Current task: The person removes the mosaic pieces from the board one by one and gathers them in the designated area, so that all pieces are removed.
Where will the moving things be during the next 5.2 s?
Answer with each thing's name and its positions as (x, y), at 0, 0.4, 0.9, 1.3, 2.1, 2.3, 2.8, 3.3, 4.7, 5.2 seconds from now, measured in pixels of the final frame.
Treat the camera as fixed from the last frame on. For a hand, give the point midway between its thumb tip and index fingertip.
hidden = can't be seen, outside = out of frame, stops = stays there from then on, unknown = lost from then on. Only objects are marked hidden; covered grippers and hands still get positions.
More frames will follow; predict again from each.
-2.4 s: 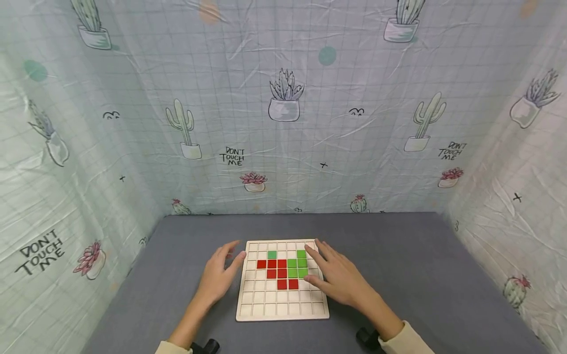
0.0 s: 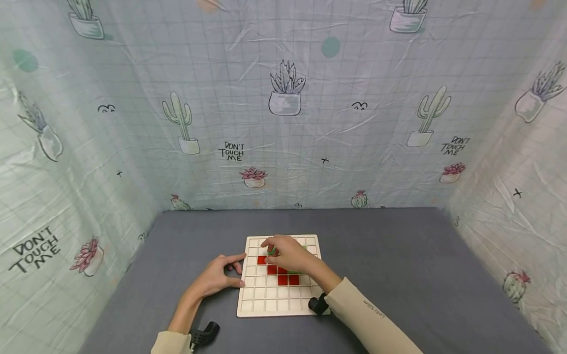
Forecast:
red square mosaic tile: (261, 261) (261, 261) (261, 261) (262, 260) (261, 260) (262, 260) (261, 261) (270, 256) (314, 247) (327, 246)
right hand: (261, 254) (260, 256) (258, 260) (258, 262) (259, 259) (259, 257) (260, 256) (266, 253) (313, 244) (326, 243)

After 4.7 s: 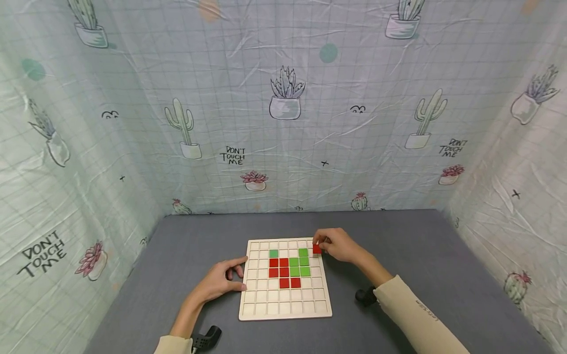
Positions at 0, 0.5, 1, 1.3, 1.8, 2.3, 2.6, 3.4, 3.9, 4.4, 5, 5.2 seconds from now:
red square mosaic tile: (316, 250) (329, 248) (335, 248) (337, 248) (337, 247) (337, 246) (338, 246) (337, 246) hidden hidden (337, 246) (337, 246)
right hand: (315, 246) (327, 246) (334, 246) (335, 245) (335, 248) (335, 248) (335, 248) (334, 247) (322, 244) (302, 245) (282, 249) (278, 250)

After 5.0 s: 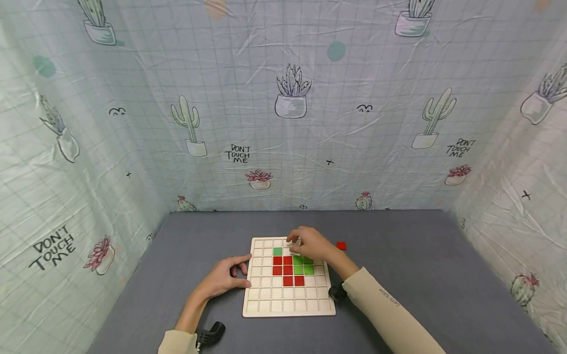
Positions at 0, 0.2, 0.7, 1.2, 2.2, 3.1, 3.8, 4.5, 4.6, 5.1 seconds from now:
mint green square mosaic tile: (277, 252) (277, 252) (277, 252) (277, 251) (277, 251) (284, 249) (306, 245) (329, 243) (334, 243) (351, 244)
right hand: (286, 247) (282, 249) (276, 250) (274, 252) (275, 252) (281, 245) (304, 240) (328, 240) (333, 240) (350, 240)

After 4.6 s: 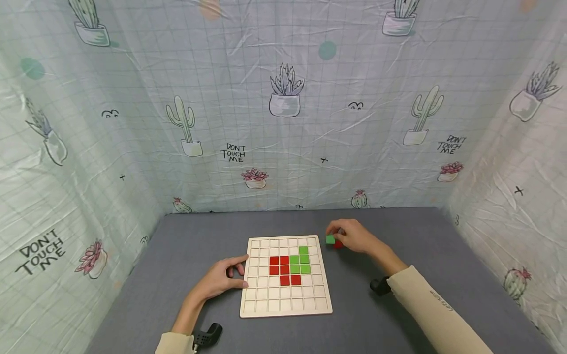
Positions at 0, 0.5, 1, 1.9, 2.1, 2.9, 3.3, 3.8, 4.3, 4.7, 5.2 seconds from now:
mint green square mosaic tile: (330, 240) (348, 240) (353, 242) stops
right hand: (329, 237) (346, 237) (351, 239) (351, 245) (350, 244) (351, 245) (351, 245) (348, 238) (333, 235) (315, 236) (300, 246)

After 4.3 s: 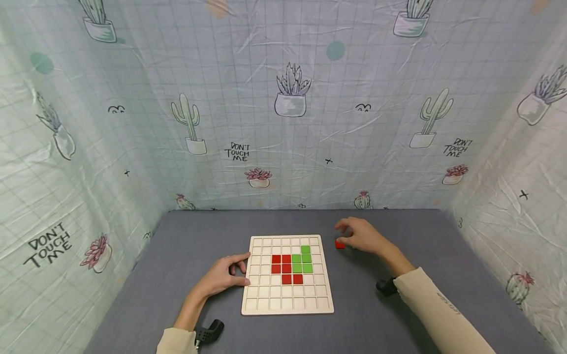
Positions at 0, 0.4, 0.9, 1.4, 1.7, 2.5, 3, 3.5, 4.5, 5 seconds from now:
lime green square mosaic tile: hidden hidden (305, 250) (305, 250) (305, 251) (306, 250) (313, 245) (336, 239) (372, 243) (372, 244)
right hand: (335, 236) (317, 237) (302, 246) (302, 250) (302, 250) (303, 247) (310, 241) (335, 236) (370, 239) (370, 243)

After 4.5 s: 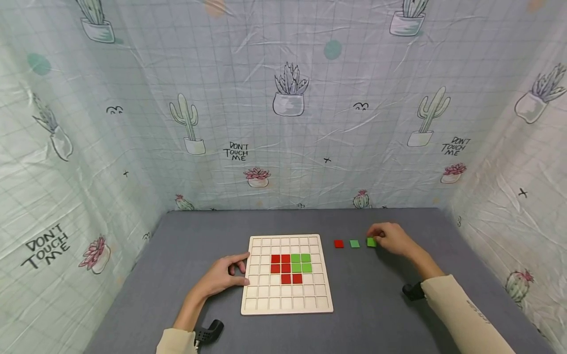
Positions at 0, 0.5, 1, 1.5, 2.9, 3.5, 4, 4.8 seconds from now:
right hand: (369, 238) (369, 242) (368, 245) (367, 245) (365, 241) (338, 238) (308, 244) (277, 255)

